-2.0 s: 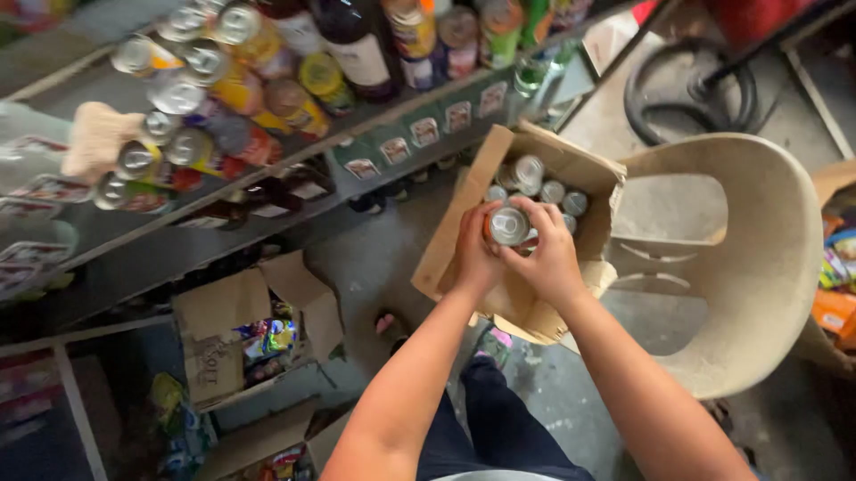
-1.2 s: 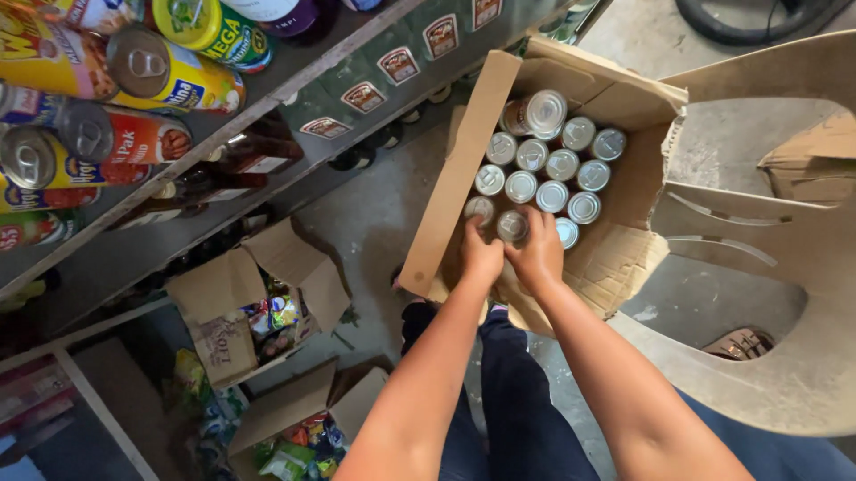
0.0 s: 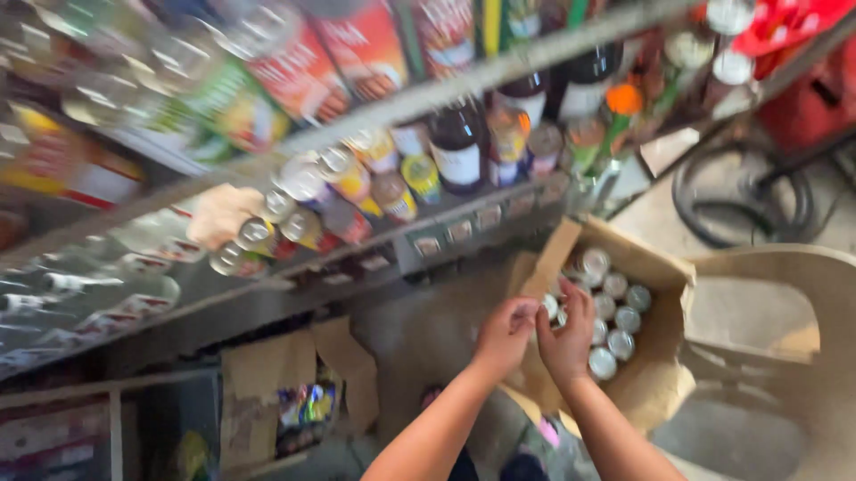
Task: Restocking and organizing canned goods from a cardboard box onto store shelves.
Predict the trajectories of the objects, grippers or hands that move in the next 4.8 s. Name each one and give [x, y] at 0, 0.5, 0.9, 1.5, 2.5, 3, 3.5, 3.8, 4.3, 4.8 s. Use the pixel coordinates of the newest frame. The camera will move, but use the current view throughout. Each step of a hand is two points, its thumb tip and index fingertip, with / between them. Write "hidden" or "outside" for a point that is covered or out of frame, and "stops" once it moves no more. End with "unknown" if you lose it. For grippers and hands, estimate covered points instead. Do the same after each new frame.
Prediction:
yellow Wow can: [344, 174] [322, 197] [336, 190] [370, 222] [598, 381] [583, 352] [593, 347] stops
yellow Wow can: [373, 148] [373, 148] [373, 148] [373, 148] [373, 148] [373, 148] [373, 148] [373, 148] [373, 148] [371, 170]
left hand: [532, 320]/[534, 304] [348, 215]/[308, 187] [350, 200]/[335, 196] [413, 226]/[366, 201] [571, 413]/[562, 372] [560, 384]/[552, 360] [567, 381]/[571, 366] [582, 384]/[563, 366] [448, 249]/[439, 228] [373, 176]/[356, 162]
right hand: [543, 308]/[561, 280] [350, 219]/[350, 183] [331, 201]/[355, 180] [368, 245]/[387, 187] [575, 395]/[591, 368] [568, 372]/[582, 340] [573, 368]/[590, 339] [583, 381]/[603, 345] [502, 272]/[511, 245] [383, 190]/[389, 146]

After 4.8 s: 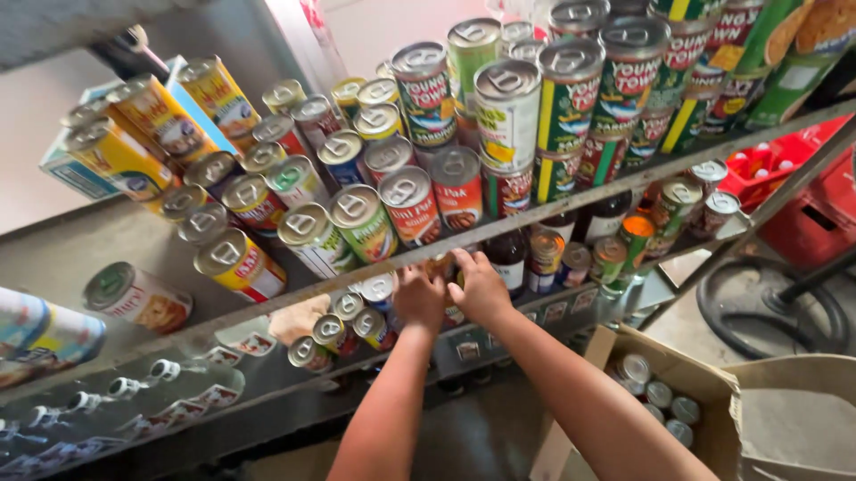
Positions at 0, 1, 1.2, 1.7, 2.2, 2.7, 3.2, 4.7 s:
yellow Wow can: [439, 269] [452, 256] [488, 289] [649, 466] outside hidden hidden hidden
left hand: [438, 273]/[424, 261] [446, 272]/[444, 270] [485, 317]/[481, 312] outside/[635, 432] outside/[603, 468] [596, 457]/[567, 437] [601, 456]/[583, 432] [356, 306]/[352, 284]
right hand: [449, 286]/[456, 249] [448, 273]/[461, 239] [482, 315]/[491, 266] outside/[648, 441] outside/[628, 465] [594, 475]/[590, 427] [594, 454]/[587, 416] [365, 325]/[352, 306]

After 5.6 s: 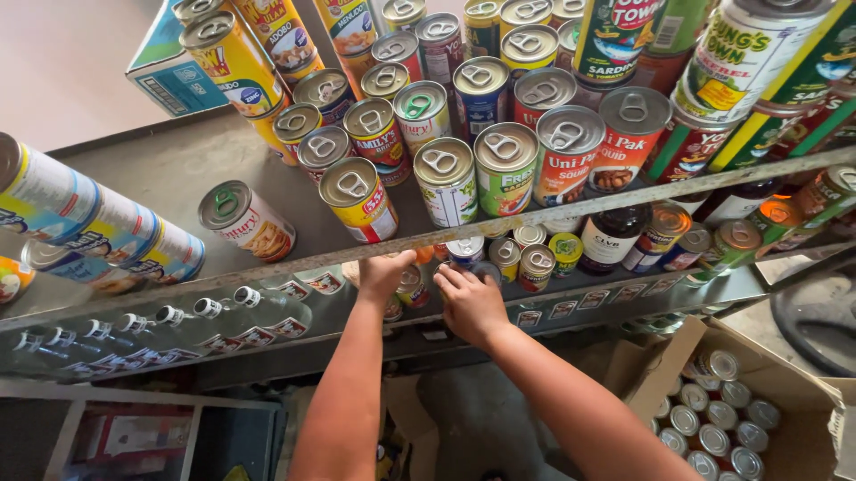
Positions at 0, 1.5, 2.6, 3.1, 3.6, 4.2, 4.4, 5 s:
yellow Wow can: hidden [699, 465] [645, 453] [636, 445] hidden hidden hidden [628, 443]
yellow-orange can: [421, 254] [634, 366] [691, 478] hidden hidden hidden hidden [681, 466]
left hand: [411, 252]/[401, 258] [636, 393]/[616, 338] outside/[644, 466] [647, 471]/[647, 456] [644, 470]/[645, 451] [632, 458]/[628, 444] [632, 456]/[629, 449] [640, 469]/[638, 464]
right hand: [450, 307]/[439, 276] [640, 379]/[620, 342] outside/[674, 464] [651, 475]/[663, 449] outside/[663, 455] outside/[657, 452] outside/[661, 451] outside/[654, 458]

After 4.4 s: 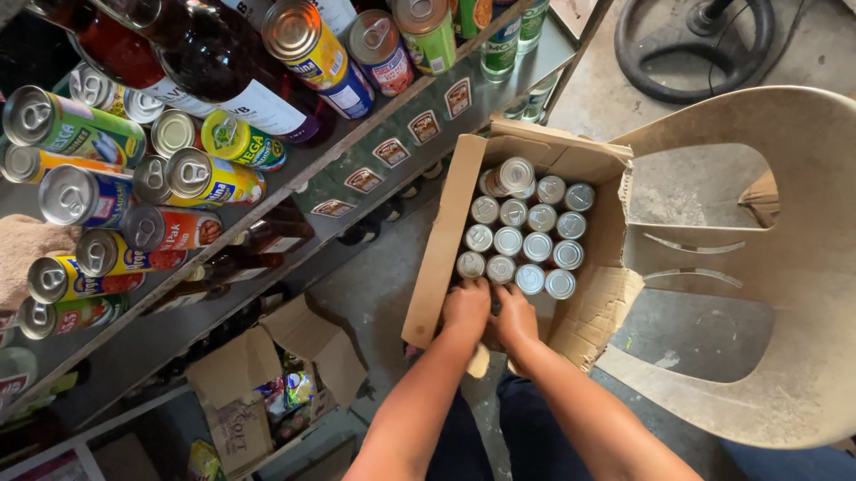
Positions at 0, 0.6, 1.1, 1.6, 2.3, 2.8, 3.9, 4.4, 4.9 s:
yellow Wow can: hidden [462, 286] [475, 299] stops
yellow-orange can: hidden [495, 292] [489, 313] stops
left hand: [479, 291]/[476, 286] [475, 304]/[473, 300] [406, 320]/[410, 310] [341, 297]/[349, 290] outside outside outside outside outside
right hand: [485, 312]/[492, 280] [491, 320]/[488, 288] [491, 337]/[491, 323] [435, 288]/[438, 275] outside outside outside outside outside

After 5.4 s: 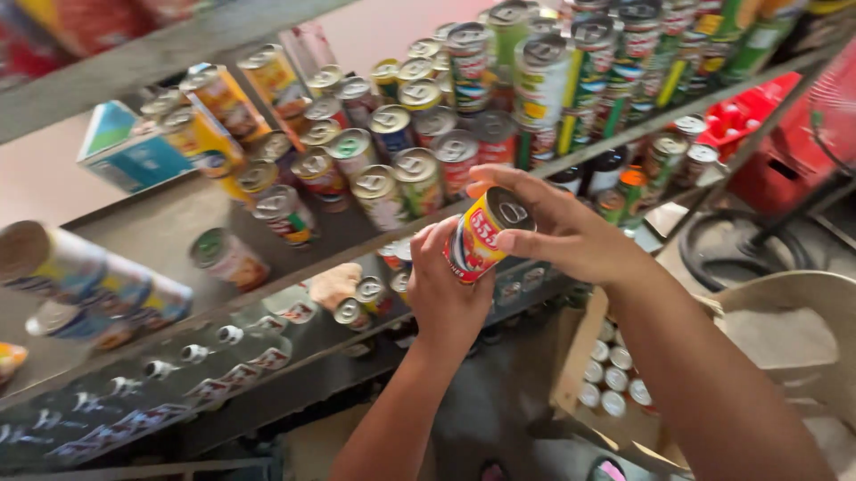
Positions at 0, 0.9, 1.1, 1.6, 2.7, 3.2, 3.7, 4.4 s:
yellow and red 555 can: [487, 234] [688, 341] [682, 373] [685, 365] [502, 254] [488, 256] stops
yellow Argentina can: [479, 258] [479, 258] [479, 258] [479, 258] [473, 250] [464, 245] [458, 248] [458, 262]
left hand: [488, 262]/[448, 222] [698, 369]/[663, 333] [678, 396]/[662, 362] [678, 398]/[657, 359] [480, 271]/[473, 246] [470, 258]/[470, 252] [456, 260]/[457, 258] [464, 276]/[463, 269]
right hand: [500, 243]/[476, 177] [692, 354]/[684, 315] [684, 389]/[681, 350] [685, 373]/[686, 342] [499, 269]/[503, 237] [486, 268]/[491, 237] stops

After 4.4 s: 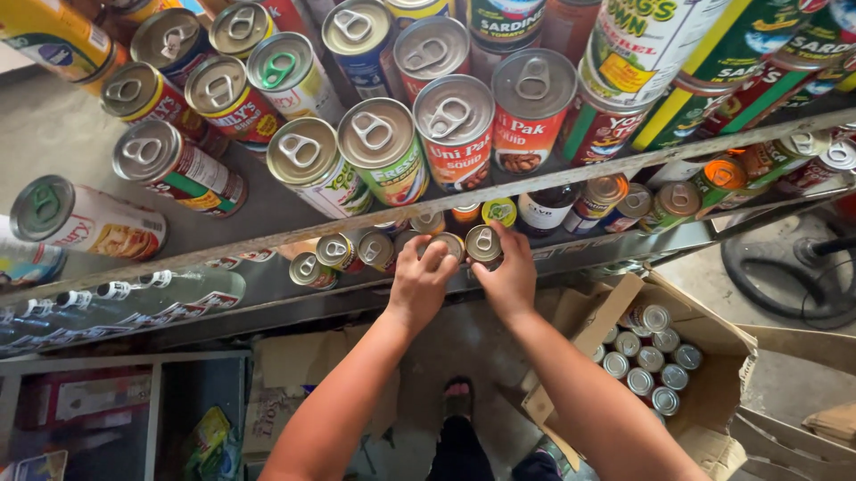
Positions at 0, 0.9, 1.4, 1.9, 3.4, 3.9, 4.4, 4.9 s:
yellow and red 555 can: [483, 246] [442, 243] stops
yellow Argentina can: [445, 250] [304, 277] hidden hidden [327, 229] [327, 229] hidden hidden
red-labelled can: hidden hidden hidden hidden hidden [473, 201] [643, 370] [686, 450]
left hand: [450, 267]/[450, 261] [310, 284]/[293, 297] [334, 215]/[329, 211] [319, 217]/[306, 207] [465, 202]/[462, 201] [485, 213]/[466, 191] [641, 367]/[610, 306] [686, 461]/[676, 420]
right hand: [474, 261]/[495, 221] [435, 264]/[450, 215] [375, 261]/[358, 236] [359, 261]/[353, 237] [484, 230]/[479, 204] [529, 252]/[524, 229] [696, 375]/[681, 351] [675, 470]/[690, 430]

